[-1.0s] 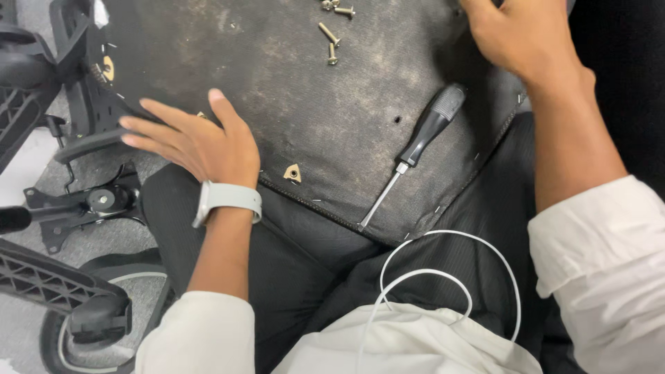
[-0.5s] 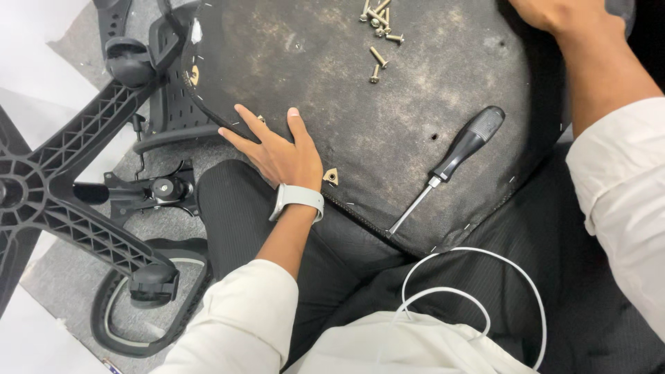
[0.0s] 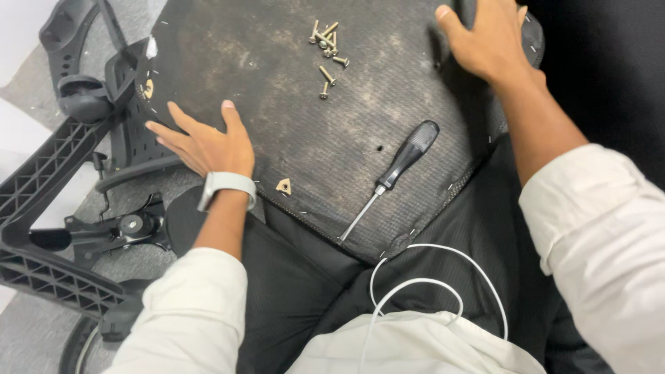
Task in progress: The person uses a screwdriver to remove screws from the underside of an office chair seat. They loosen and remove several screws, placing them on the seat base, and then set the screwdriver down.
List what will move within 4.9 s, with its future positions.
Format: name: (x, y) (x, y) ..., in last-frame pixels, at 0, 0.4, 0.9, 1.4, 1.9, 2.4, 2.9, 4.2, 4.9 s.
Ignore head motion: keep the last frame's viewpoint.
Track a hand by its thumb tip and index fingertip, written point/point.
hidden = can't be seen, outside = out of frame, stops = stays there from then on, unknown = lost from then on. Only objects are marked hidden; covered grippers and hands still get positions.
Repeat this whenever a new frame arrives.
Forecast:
black office chair seat: (338, 78) (330, 57) (327, 58) (321, 50) (320, 49) (322, 44) (342, 20) (332, 31) (342, 34)
black-handled screwdriver: (390, 179) (390, 179) (387, 152) (383, 114) (389, 118) (386, 123) (365, 102) (342, 114) (216, 141)
left hand: (228, 104)/(164, 100) (206, 38)/(147, 27) (206, 18)/(154, 3) outside (222, 90)/(156, 94) (224, 106)/(193, 110) (211, 47)/(185, 42) (205, 41)/(183, 43) (178, 72)/(207, 83)
right hand: (436, 15)/outside (388, 131)/(404, 87) (382, 134)/(407, 104) (378, 94)/(396, 62) (388, 87)/(403, 56) (392, 85)/(406, 61) (379, 67)/(399, 49) (375, 74)/(387, 43) (369, 63)/(387, 30)

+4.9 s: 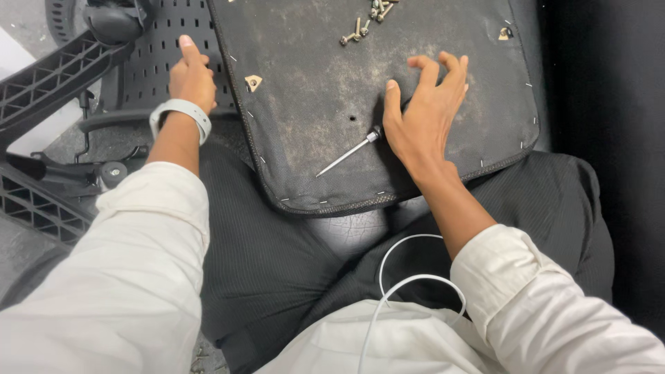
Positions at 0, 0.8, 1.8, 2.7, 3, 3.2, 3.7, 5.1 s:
black office chair seat: (374, 52) (370, 22) stops
black loop armrest with grey stripe: (31, 280) (31, 280) (31, 280) hidden hidden hidden hidden (78, 336)
left hand: (183, 42)/(208, 63) (146, 59)/(119, 76) (8, 170)/outside unknown
right hand: (389, 86)/(413, 61) (404, 71)/(419, 51) (336, 119)/(351, 59) (213, 166)/(188, 96) (218, 160)/(197, 92) (226, 152)/(212, 84) (222, 151)/(207, 84) (289, 134)/(289, 67)

